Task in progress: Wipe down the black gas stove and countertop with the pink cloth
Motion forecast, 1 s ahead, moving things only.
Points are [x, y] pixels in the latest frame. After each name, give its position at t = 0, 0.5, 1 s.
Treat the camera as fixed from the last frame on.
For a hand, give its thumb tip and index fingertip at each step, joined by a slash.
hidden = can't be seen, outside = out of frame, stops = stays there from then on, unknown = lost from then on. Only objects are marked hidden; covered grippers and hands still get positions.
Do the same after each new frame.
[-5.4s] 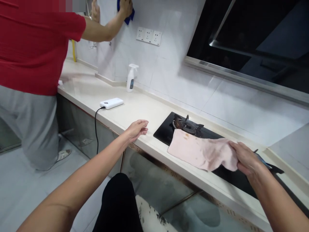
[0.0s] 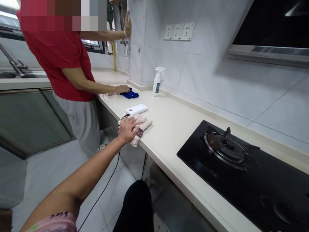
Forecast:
pink cloth: [138, 128] [152, 145] [198, 186]
left hand: [139, 126]/[143, 123] [157, 149]/[157, 144] [205, 222]/[207, 201]

